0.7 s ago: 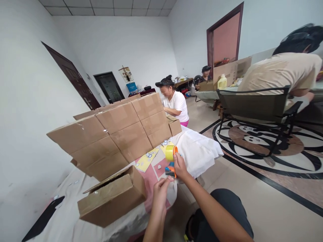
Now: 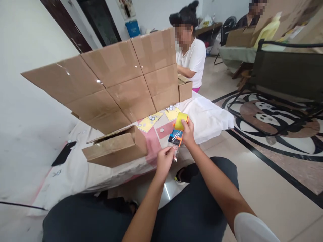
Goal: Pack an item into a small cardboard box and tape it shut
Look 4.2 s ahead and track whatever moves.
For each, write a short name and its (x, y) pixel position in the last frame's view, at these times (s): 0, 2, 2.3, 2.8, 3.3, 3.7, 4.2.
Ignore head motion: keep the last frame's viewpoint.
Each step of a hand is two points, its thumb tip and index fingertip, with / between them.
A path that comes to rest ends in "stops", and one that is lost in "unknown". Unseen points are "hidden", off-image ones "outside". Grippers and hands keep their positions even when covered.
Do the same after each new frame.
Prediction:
orange and blue tape dispenser with yellow roll: (179, 130) (177, 135) (170, 136) (170, 135) (169, 137) (188, 115) hidden
strip of clear tape: hidden hidden hidden hidden hidden (166, 155) (143, 146)
left hand: (176, 146)/(178, 150) (175, 151)/(175, 153) (171, 151)/(169, 155) (171, 151)/(170, 156) (168, 145)/(165, 156) (165, 148)/(164, 159) (142, 141)/(146, 147)
right hand: (182, 119)/(180, 119) (186, 120)/(178, 122) (172, 128)/(170, 128) (172, 129)/(169, 129) (174, 129)/(172, 130) (193, 110)/(189, 111) unknown

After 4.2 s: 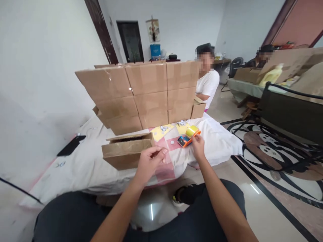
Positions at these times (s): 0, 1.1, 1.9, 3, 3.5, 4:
small cardboard box: (128, 151) (124, 151) (135, 149) (132, 149) stops
strip of clear tape: (166, 155) (132, 144) (136, 145) hidden hidden hidden
left hand: (167, 150)/(167, 156) (129, 151)/(134, 146) (126, 147)/(132, 141) (142, 153)/(146, 145) stops

